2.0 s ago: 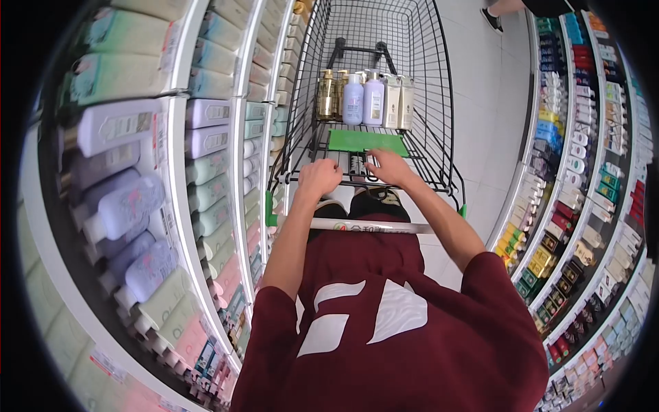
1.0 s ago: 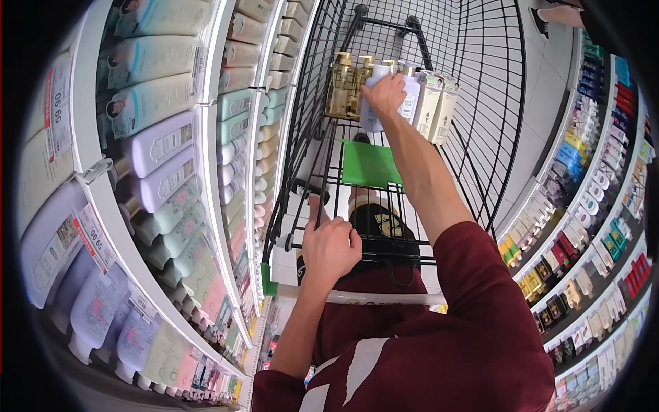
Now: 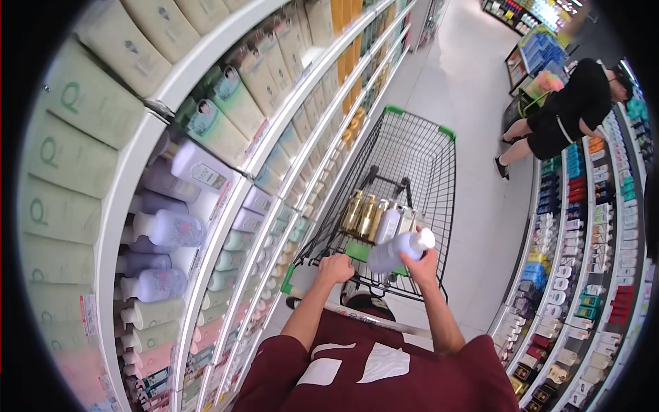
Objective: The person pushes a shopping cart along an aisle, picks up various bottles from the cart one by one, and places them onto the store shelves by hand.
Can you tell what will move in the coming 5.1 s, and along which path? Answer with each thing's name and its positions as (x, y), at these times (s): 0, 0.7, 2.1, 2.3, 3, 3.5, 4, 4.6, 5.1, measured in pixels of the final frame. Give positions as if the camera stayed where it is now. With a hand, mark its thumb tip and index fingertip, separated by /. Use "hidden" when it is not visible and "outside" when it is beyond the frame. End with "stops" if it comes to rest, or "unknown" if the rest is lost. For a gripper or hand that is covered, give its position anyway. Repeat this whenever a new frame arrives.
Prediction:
round periwinkle bottle with white pump: (397, 251) (394, 309) (373, 309) (375, 292) (395, 302) (390, 302) stops
left hand: (349, 268)/(346, 268) (366, 322)/(395, 305) (336, 319)/(387, 312) (361, 339)/(353, 281) (347, 338)/(360, 323) (345, 339)/(357, 323) stops
right hand: (400, 255)/(416, 229) (412, 308)/(416, 270) (399, 302)/(391, 261) (388, 316)/(401, 262) (427, 301)/(377, 285) (424, 305)/(374, 286) (423, 308)/(372, 291) (422, 315)/(372, 296) (424, 313)/(373, 293)

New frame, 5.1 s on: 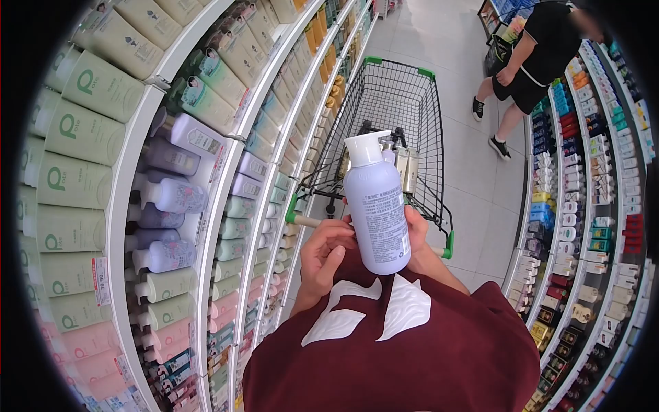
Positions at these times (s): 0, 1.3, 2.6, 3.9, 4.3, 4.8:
round periwinkle bottle with white pump: (376, 207) (347, 215) (327, 236) (174, 231) (180, 231) (179, 245)
right hand: (410, 205)/(358, 197) (372, 242)/(370, 182) (325, 273)/(321, 204) (163, 252)/(159, 229) (167, 250)/(165, 220) (164, 246)/(161, 220)

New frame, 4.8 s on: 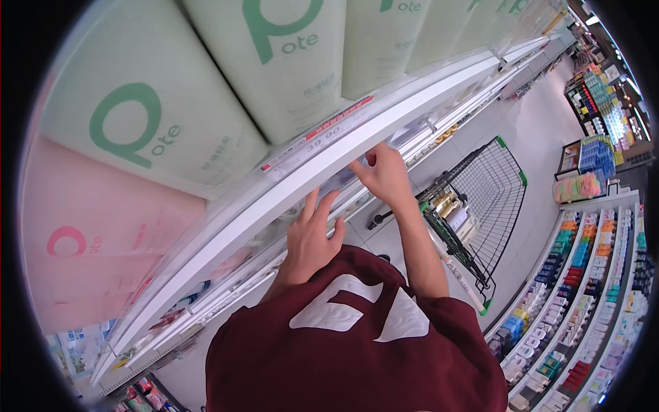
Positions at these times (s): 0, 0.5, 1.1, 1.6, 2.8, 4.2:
black wire shopping cart with green trim: (468, 211) (468, 211) (468, 211) (468, 211) (469, 211) (451, 225)
round periwinkle bottle with white pump: (348, 173) (347, 173) (347, 173) (347, 170) (344, 150) (344, 150)
left hand: (336, 221)/(336, 195) (321, 219)/(334, 204) (327, 219)/(335, 205) (329, 219)/(336, 205) (443, 247)/(446, 236) (461, 241)/(453, 242)
right hand: (347, 162)/(362, 135) (349, 154)/(361, 136) (348, 154)/(361, 133) (350, 154)/(362, 130) (467, 250)/(471, 248) (444, 228)/(441, 230)

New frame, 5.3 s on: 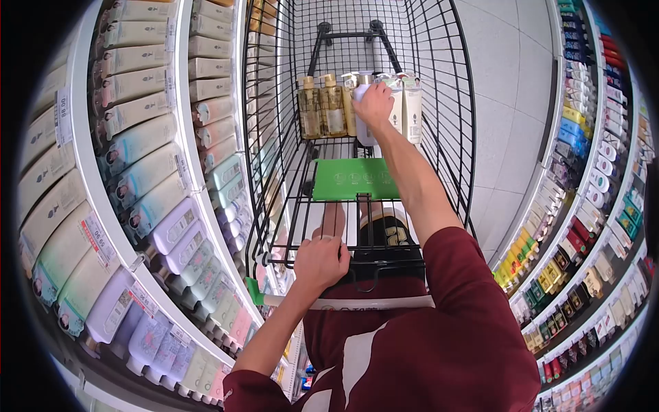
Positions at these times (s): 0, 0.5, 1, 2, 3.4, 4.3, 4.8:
black wire shopping cart with green trim: (357, 139) (357, 139) (361, 163) (363, 169) (359, 171) (406, 251) (406, 251)
lilac pump bottle with gold collar: (366, 113) (372, 114) (411, 155) (392, 269) (374, 260) (376, 264) (365, 321)
left hand: (344, 246)/(337, 250) (344, 246)/(337, 251) (346, 239)/(338, 243) (345, 205)/(336, 204) (341, 199)/(330, 195) (342, 263)/(347, 237) (350, 356)/(356, 298)
right hand: (357, 102)/(374, 90) (365, 115)/(381, 95) (411, 164)/(430, 121) (382, 264)/(402, 218) (359, 254)/(376, 209) (358, 260)/(376, 218) (386, 371)/(375, 317)

